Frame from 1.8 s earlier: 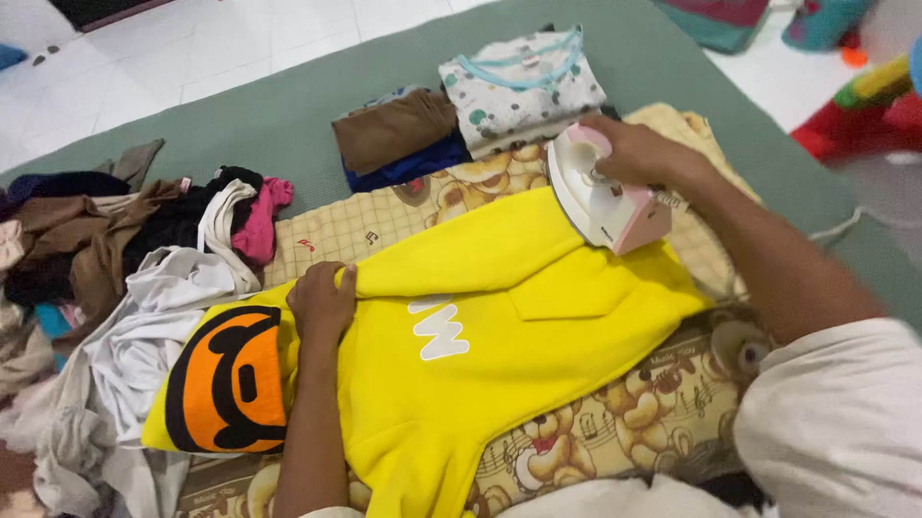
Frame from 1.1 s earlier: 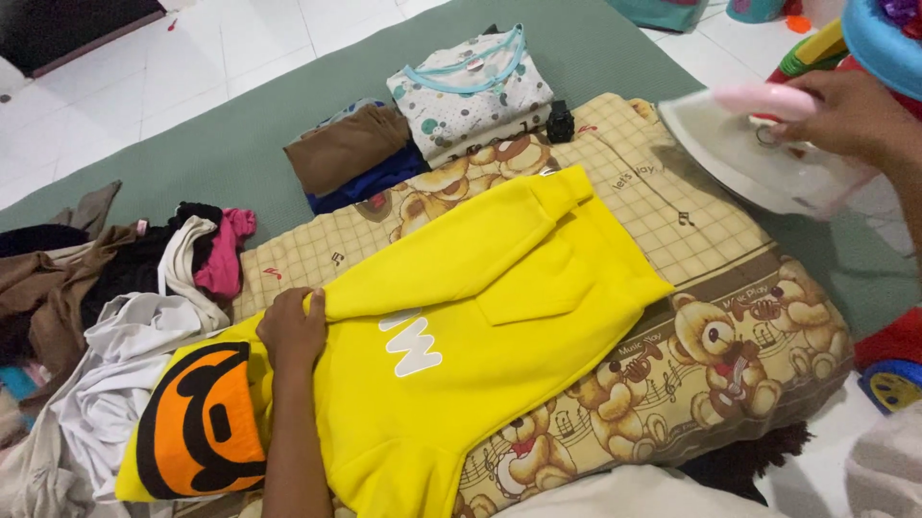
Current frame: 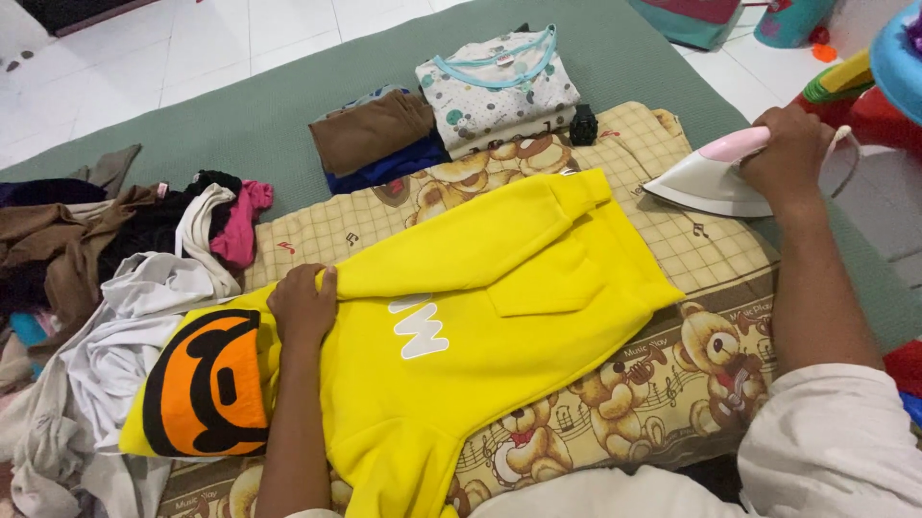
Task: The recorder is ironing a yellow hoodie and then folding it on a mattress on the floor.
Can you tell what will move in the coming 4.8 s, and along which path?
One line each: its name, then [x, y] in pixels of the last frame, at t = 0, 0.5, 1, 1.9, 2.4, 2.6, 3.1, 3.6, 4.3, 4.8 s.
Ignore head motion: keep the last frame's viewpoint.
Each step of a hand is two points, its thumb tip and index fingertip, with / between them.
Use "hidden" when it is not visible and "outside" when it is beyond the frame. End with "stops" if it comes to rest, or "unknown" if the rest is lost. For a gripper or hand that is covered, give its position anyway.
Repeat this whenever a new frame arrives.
pink and white iron: [723, 177] [748, 177] stops
yellow hoodie: [421, 317] [420, 320] [421, 317] [431, 286] [422, 290] [422, 290] [420, 295] [413, 255] [409, 267] [407, 270]
left hand: [331, 270]/[322, 268] [332, 270]/[325, 268] [332, 270]/[322, 269] [341, 220]/[324, 215] [339, 272]/[330, 259] [351, 408]/[350, 371] [356, 422]/[361, 393] [334, 295]/[333, 282] [298, 268]/[317, 272] [280, 295]/[270, 271]
right hand: [742, 155]/[756, 142] [707, 178]/[720, 158] [603, 517]/[586, 459] [582, 158]/[600, 136] [603, 227]/[590, 190] [641, 319]/[622, 266] [649, 295]/[637, 272] [600, 203]/[611, 196] [518, 282]/[507, 235] [542, 280]/[525, 233]

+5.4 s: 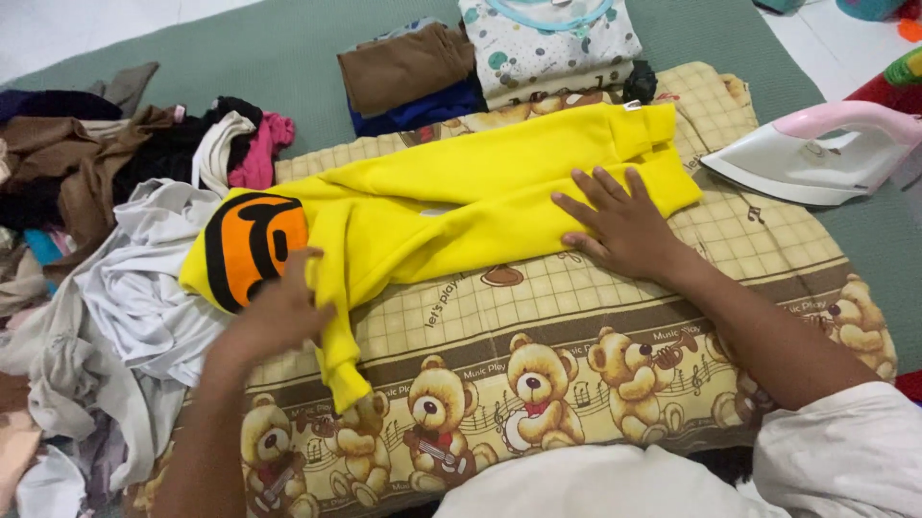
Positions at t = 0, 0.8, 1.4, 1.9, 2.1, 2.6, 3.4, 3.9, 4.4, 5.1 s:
pink and white iron: [814, 155] [814, 155] [814, 155] [814, 155] [814, 155] [814, 155] [814, 155] [808, 152] [623, 184] [629, 215]
yellow hoodie: [432, 224] [433, 212] [429, 210] [434, 200] [437, 206] [442, 202] [435, 207] [425, 206] stops
left hand: [331, 302]/[318, 249] [364, 303]/[330, 261] [376, 261]/[358, 235] [472, 247]/[461, 211] [473, 244]/[461, 204] [462, 239]/[459, 205] [528, 248]/[521, 202] [510, 252]/[510, 209] [463, 254]/[456, 211] [403, 262]/[390, 225]
right hand: [567, 241]/[557, 196] [571, 243]/[562, 198] [607, 234]/[605, 176] [603, 166]/[615, 162] [605, 181]/[617, 171] [583, 174]/[599, 164] [604, 224]/[617, 169] [798, 152]/[833, 99] [622, 186]/[623, 134] [634, 195]/[610, 176]

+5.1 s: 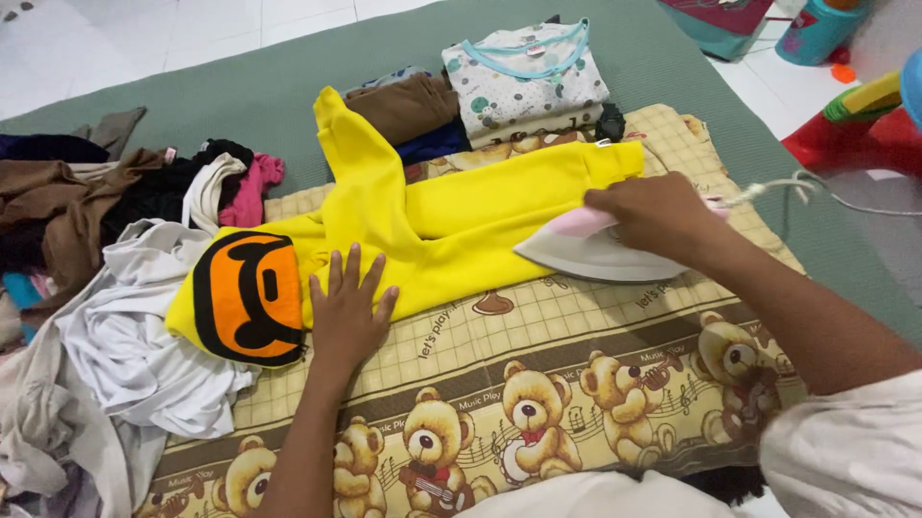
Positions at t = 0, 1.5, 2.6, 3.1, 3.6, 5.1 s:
pink and white iron: [612, 245] [604, 237] [626, 219] [617, 227] [638, 223] [623, 233]
left hand: [394, 293]/[380, 258] [392, 247]/[376, 237] [405, 256]/[395, 238] unknown
right hand: [615, 225]/[591, 208] [599, 225]/[577, 207] [621, 207]/[598, 185] [607, 225]/[586, 182] [634, 215]/[632, 181] [609, 204]/[604, 165]

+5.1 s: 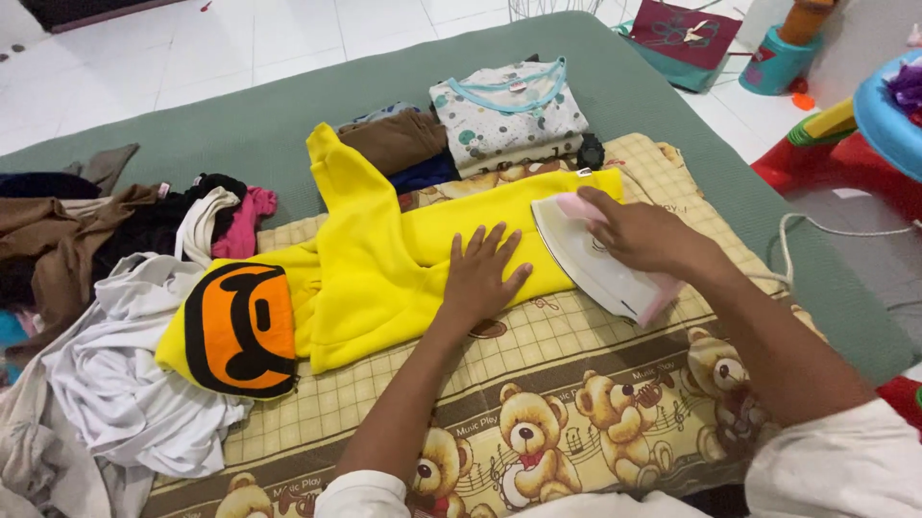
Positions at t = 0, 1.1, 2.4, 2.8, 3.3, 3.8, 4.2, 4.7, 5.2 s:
pink and white iron: [602, 256] [599, 260] [587, 245] [588, 250] [595, 255] [574, 227] [601, 262] [565, 265] [519, 254]
left hand: [528, 268]/[516, 231] [525, 267]/[513, 230] [527, 267]/[512, 232] [526, 267]/[510, 231] [526, 266]/[499, 230] [523, 265]/[498, 228] [523, 263]/[499, 227] [482, 291]/[465, 254] [463, 287]/[443, 249]
right hand: [588, 227]/[581, 190] [583, 226]/[573, 189] [572, 213]/[564, 175] [568, 218]/[560, 181] [580, 226]/[571, 187] [553, 194]/[549, 159] [588, 232]/[583, 193] [551, 241]/[547, 200] [496, 219]/[485, 185]

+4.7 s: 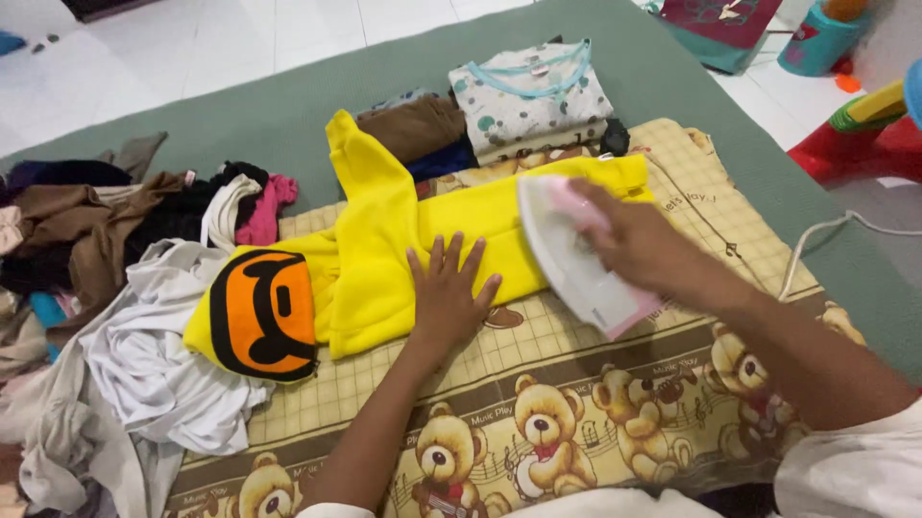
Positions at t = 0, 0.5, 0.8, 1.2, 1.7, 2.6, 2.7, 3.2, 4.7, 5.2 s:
pink and white iron: [583, 255] [536, 243] [551, 279] [536, 249] [560, 284] [559, 284] [546, 267] [550, 269] [556, 269] [549, 274]
left hand: [497, 279]/[481, 241] [478, 275]/[460, 236] [479, 276]/[460, 237] [479, 275]/[460, 235] [478, 276]/[460, 235] [479, 277]/[459, 236] [479, 276]/[460, 236] [479, 274]/[459, 234] [453, 311]/[509, 277] [433, 217]/[413, 201]
right hand: [570, 230]/[567, 188] [514, 206]/[504, 171] [534, 253]/[525, 208] [517, 215]/[508, 177] [548, 258]/[537, 211] [544, 259]/[531, 214] [532, 240]/[522, 199] [535, 243]/[526, 200] [511, 395]/[489, 319] [543, 271]/[541, 221]

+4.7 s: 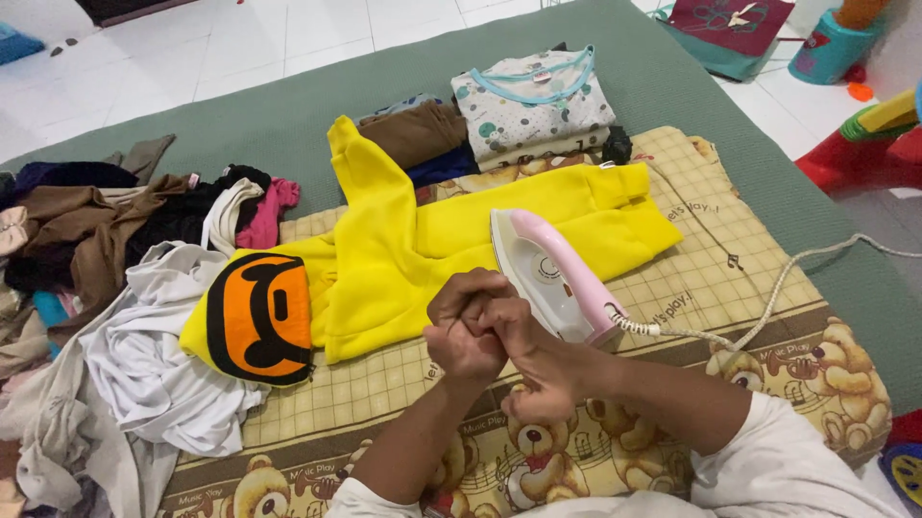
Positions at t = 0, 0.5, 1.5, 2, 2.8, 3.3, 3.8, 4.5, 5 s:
pink and white iron: [553, 273] [547, 279] [565, 290] [528, 266] [486, 306] [622, 255] [511, 296] [538, 286] [611, 254]
left hand: [451, 315]/[507, 281] [435, 223]/[415, 207] [361, 328]/[326, 302] [348, 350]/[311, 313] [345, 343]/[329, 325] [344, 341]/[327, 325] [350, 341]/[330, 326] [350, 337]/[324, 316] [406, 276]/[385, 248]
right hand: [510, 398]/[487, 323] [542, 276]/[540, 226] [589, 280]/[558, 225] [555, 260]/[513, 217] [488, 283]/[454, 274] [635, 239]/[603, 208] [518, 272]/[482, 260] [545, 267]/[519, 248] [628, 238]/[613, 221]

